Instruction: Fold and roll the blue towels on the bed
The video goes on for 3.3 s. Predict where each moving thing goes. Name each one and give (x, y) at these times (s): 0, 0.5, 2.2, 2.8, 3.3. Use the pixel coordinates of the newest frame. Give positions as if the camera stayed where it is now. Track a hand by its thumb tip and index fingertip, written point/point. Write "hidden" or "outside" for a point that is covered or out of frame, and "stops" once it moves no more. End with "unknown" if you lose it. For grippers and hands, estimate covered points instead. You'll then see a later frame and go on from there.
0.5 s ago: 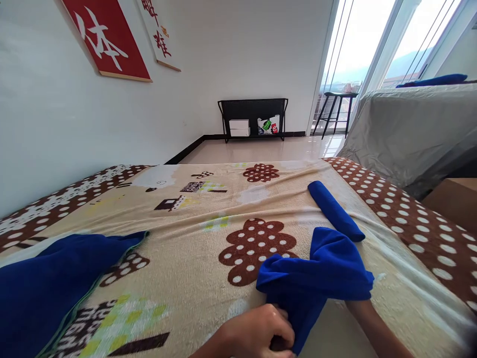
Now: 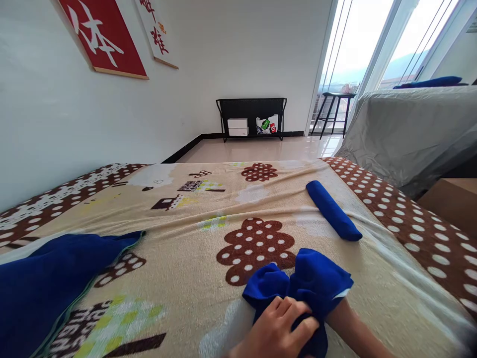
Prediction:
blue towel with white tag: (300, 293) (294, 303) (263, 292) (252, 273) (249, 267)
left hand: (309, 341)/(314, 322) (296, 312)/(286, 291) (170, 243)/(174, 240) (154, 230)/(151, 228) (152, 226)/(147, 227)

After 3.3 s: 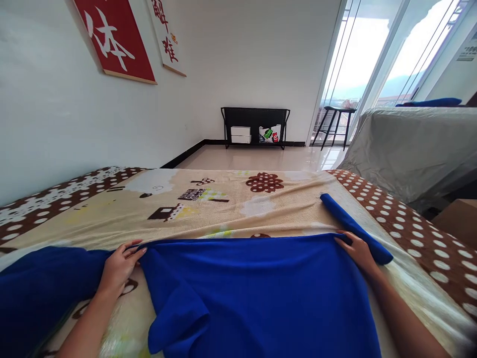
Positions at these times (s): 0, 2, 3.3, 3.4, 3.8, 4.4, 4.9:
blue towel with white tag: (257, 294) hidden (261, 349) (261, 349) (259, 338) (260, 325) (259, 329)

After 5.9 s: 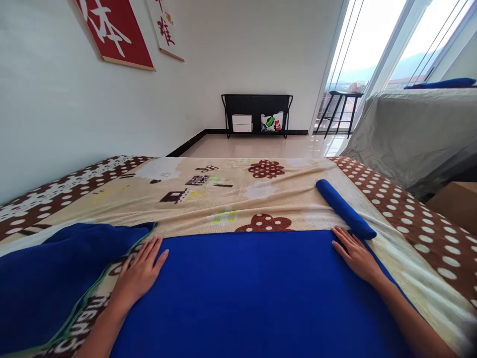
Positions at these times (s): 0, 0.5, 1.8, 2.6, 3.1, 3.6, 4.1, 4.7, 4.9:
blue towel with white tag: (257, 293) (258, 296) (256, 294) (261, 289) (259, 289) (258, 297) (259, 299) (255, 301) (259, 305)
right hand: (335, 245)/(333, 228) (344, 245)/(339, 233) (327, 235)/(327, 227) (335, 231)/(335, 225) (341, 229)/(341, 222) (358, 233)/(353, 230) (272, 247)/(266, 231) (331, 242)/(330, 225) (338, 260)/(337, 238)

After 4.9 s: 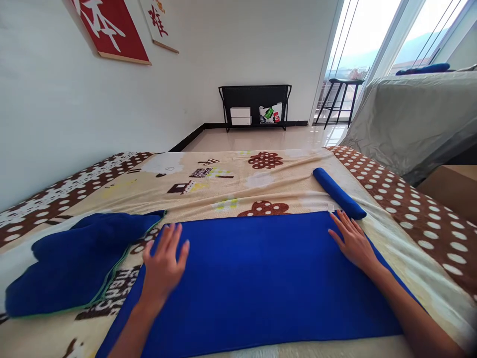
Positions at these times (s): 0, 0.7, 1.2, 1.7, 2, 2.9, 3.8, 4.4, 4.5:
left hand: (190, 248)/(186, 230) (147, 327)/(117, 309) (271, 297)/(271, 269) (152, 307)/(143, 278) (259, 233)/(258, 218) (178, 230)/(164, 221) (263, 235)/(265, 220) (215, 232)/(211, 219) (252, 248)/(253, 228)

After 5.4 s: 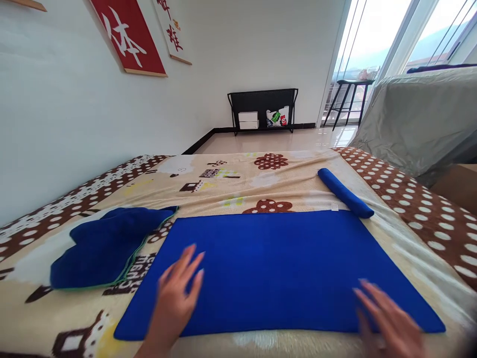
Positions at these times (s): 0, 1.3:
blue towel with white tag: (268, 265) (259, 270)
left hand: (198, 272)/(202, 252) (243, 171)/(242, 171)

